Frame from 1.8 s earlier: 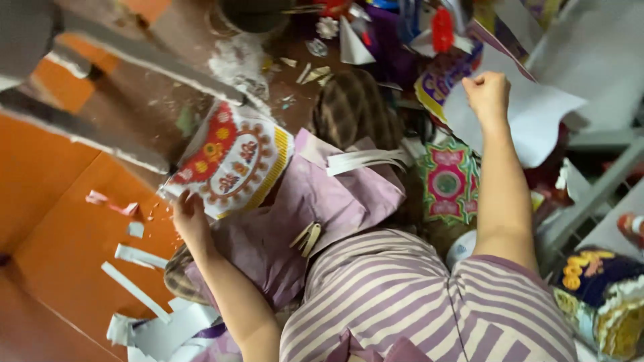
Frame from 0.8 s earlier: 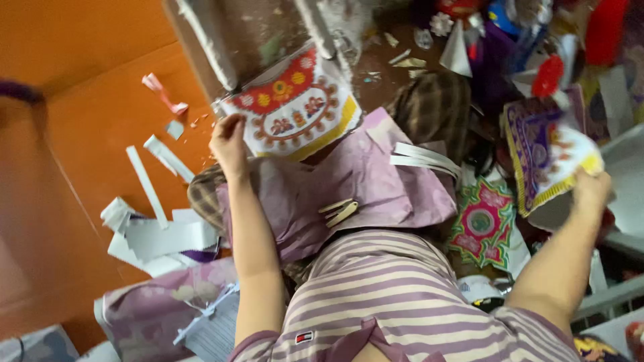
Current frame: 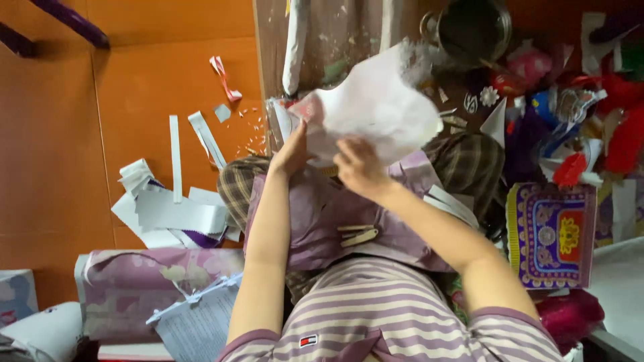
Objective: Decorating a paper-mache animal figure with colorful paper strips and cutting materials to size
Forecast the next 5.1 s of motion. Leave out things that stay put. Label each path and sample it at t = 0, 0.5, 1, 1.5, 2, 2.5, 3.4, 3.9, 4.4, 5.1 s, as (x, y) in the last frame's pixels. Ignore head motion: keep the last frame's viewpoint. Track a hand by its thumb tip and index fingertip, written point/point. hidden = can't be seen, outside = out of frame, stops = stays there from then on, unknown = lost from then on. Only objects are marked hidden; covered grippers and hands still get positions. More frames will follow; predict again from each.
red and white printed paper panel with yellow fringe: (370, 111) (344, 127) (342, 124) (340, 122) (328, 120) (324, 122) (328, 115) (320, 113) (323, 112) (331, 116)
wooden glue stick: hidden (473, 43) (488, 40) (453, 56) (389, 128) (375, 100) (291, 114) (304, 144) (384, 142) (397, 101)
left hand: (305, 155)/(313, 146) (303, 133)/(298, 121) (297, 137)/(297, 123) (301, 138)/(295, 118) (295, 138)/(283, 112) (300, 133)/(289, 113) (302, 127)/(288, 118) (274, 109)/(285, 122) (282, 115)/(281, 122) (290, 133)/(286, 121)
right hand: (338, 160)/(341, 157) (477, 56)/(475, 60) (502, 52)/(503, 46) (461, 81)/(455, 79) (413, 143)/(398, 136) (388, 125)/(386, 110) (320, 134)/(304, 120) (335, 165)/(323, 157) (402, 157)/(397, 153) (416, 112)/(415, 114)

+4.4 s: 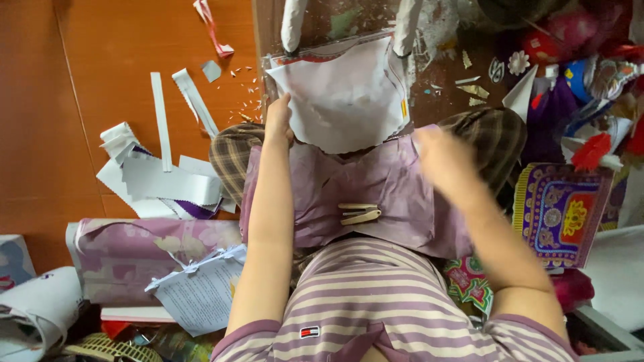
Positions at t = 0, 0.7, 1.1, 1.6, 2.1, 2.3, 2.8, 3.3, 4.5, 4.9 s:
red and white printed paper panel with yellow fringe: (340, 97) (339, 102) (340, 99) (339, 101) (342, 106) (348, 103) (356, 95) (351, 87) outside outside
wooden glue stick: (404, 136) (422, 88) (428, 87) (424, 86) (444, 86) (521, 33) (514, 25) (514, 25) hidden hidden
left hand: (292, 93)/(289, 99) (299, 112)/(294, 98) (298, 118)/(294, 97) (300, 115)/(295, 96) (299, 116)/(297, 96) (306, 114)/(309, 92) (350, 108)/(340, 89) (309, 57)/(312, 47) outside outside
right hand: (422, 153)/(417, 148) (442, 102)/(440, 103) (463, 103)/(458, 98) (450, 99)/(451, 98) (459, 117)/(452, 106) (532, 64)/(527, 55) (347, 42)/(360, 33) (349, 95)/(345, 94) outside outside

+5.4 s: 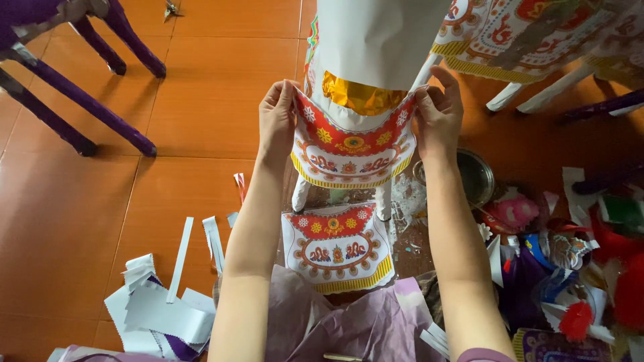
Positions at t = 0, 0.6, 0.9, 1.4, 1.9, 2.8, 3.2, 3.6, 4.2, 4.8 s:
white paper-mache horse: (360, 80) (360, 80) (360, 80) (351, 108) (345, 120) (346, 119) (354, 121) (354, 121) (355, 144) (363, 126)
red and white printed paper panel with yellow fringe: (352, 153) (348, 156) (345, 157) (343, 165) (341, 169) (340, 173) (348, 176) (348, 176) (351, 184) (355, 174)
left hand: (285, 84)/(297, 88) (289, 81)/(298, 91) (290, 82)/(294, 91) (290, 78)/(295, 89) (299, 88)/(296, 85) (300, 90)/(302, 73) (340, 113)/(332, 102) (301, 121)/(289, 99) (302, 159)/(309, 131) (327, 220)/(320, 191)
right hand: (420, 92)/(433, 68) (408, 93)/(426, 68) (408, 92)/(422, 70) (399, 92)/(413, 71) (397, 99)/(403, 82) (414, 100)/(412, 85) (411, 104)/(436, 74) (459, 130)/(492, 101) (413, 162)/(407, 124) (380, 223)/(392, 187)

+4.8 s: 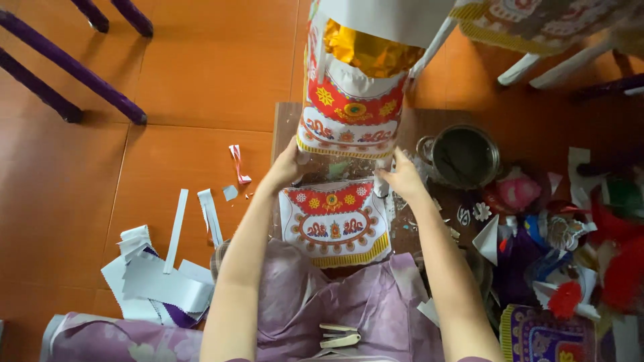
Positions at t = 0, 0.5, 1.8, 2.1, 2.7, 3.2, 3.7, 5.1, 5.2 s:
white paper-mache horse: (360, 70) (369, 87) (376, 89) (381, 91) (345, 114) (329, 99) (324, 105) (372, 130) (378, 127)
red and white printed paper panel with yellow fringe: (350, 123) (355, 151) (342, 148) (343, 149) (341, 156) (334, 148) (327, 152) (364, 218) (368, 217)
wooden glue stick: hidden hidden hidden hidden hidden hidden hidden (526, 107) (572, 96)
left hand: (320, 167)/(314, 138) (312, 188)/(305, 164) (315, 167)/(314, 172) (311, 166)/(309, 157) (332, 160)/(284, 115) (264, 137)/(266, 109) (265, 157)/(284, 151) (371, 197)/(365, 115) (388, 194)/(376, 116)
right hand: (373, 173)/(387, 138) (379, 189)/(387, 173) (351, 119)/(419, 101) (347, 127)/(422, 103) (390, 177)/(403, 154) (401, 145)/(398, 118) (405, 169)/(407, 158) (503, 163)/(507, 150) (543, 175)/(542, 155)

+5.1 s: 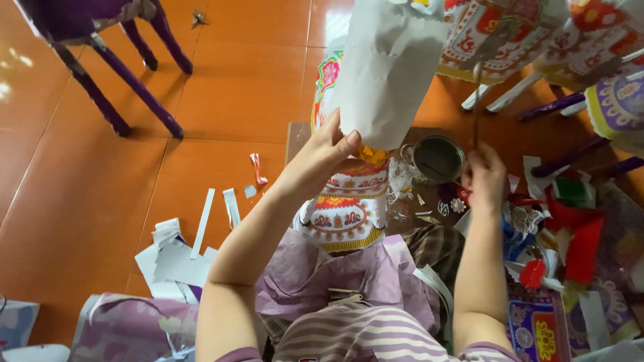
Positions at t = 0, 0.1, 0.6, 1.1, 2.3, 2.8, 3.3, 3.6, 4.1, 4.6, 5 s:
red and white printed paper panel with yellow fringe: (357, 179) (360, 180) (362, 182) (365, 182) (321, 173) (328, 170) (365, 178) (366, 179) (375, 181) stops
wooden glue stick: (476, 111) (497, 92) (469, 118) (458, 146) (453, 125) (430, 127) (436, 108) (445, 106) (457, 128) (478, 97) (469, 91)
left hand: (359, 133)/(354, 99) (370, 133)/(362, 100) (358, 140)/(358, 109) (357, 153)/(353, 117) (362, 164)/(359, 127) (378, 158)/(366, 115) (384, 151)/(362, 103) (380, 152)/(350, 98) (382, 159)/(340, 97) (384, 157)/(344, 102) (383, 159)/(345, 105)
right hand: (468, 156)/(470, 147) (491, 153)/(488, 137) (500, 168)/(495, 145) (489, 168)/(486, 150) (489, 132)/(481, 125) (533, 153)/(509, 136) (509, 140)/(498, 128) (535, 123)/(525, 124) (519, 139)/(510, 130) (533, 104)/(535, 115) (522, 100)/(512, 96)

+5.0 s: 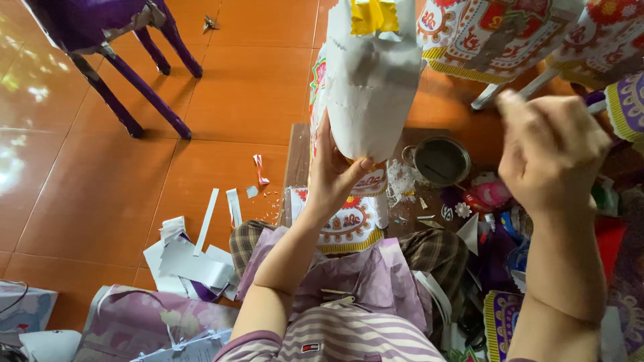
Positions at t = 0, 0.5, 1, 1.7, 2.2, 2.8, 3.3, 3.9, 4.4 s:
white paper-mache horse: (357, 113) (356, 115) (359, 143) (362, 120) (361, 113) (354, 120) (353, 124) (341, 129) (331, 129)
red and white printed paper panel with yellow fringe: (368, 183) (365, 183) (381, 183) (369, 183) (364, 182) (358, 180) (360, 179) (352, 183) (351, 179)
wooden glue stick: (458, 96) (426, 135) (459, 180) (406, 209) (349, 194) (381, 182) (338, 191) (370, 183) (380, 145)
left hand: (370, 164)/(334, 110) (367, 165)/(331, 110) (357, 196)/(325, 127) (358, 176)/(357, 143) (309, 139)/(357, 129) (300, 138)/(344, 121) (298, 137)/(343, 121) (279, 140)/(329, 131) (279, 179)/(293, 166)
right hand: (512, 105)/(501, 100) (470, 157)/(463, 147) (462, 189)/(462, 189) (408, 250)/(406, 238) (358, 247)/(347, 226) (377, 231)/(375, 210) (343, 241)/(341, 222) (371, 231)/(361, 212) (399, 179)/(394, 166)

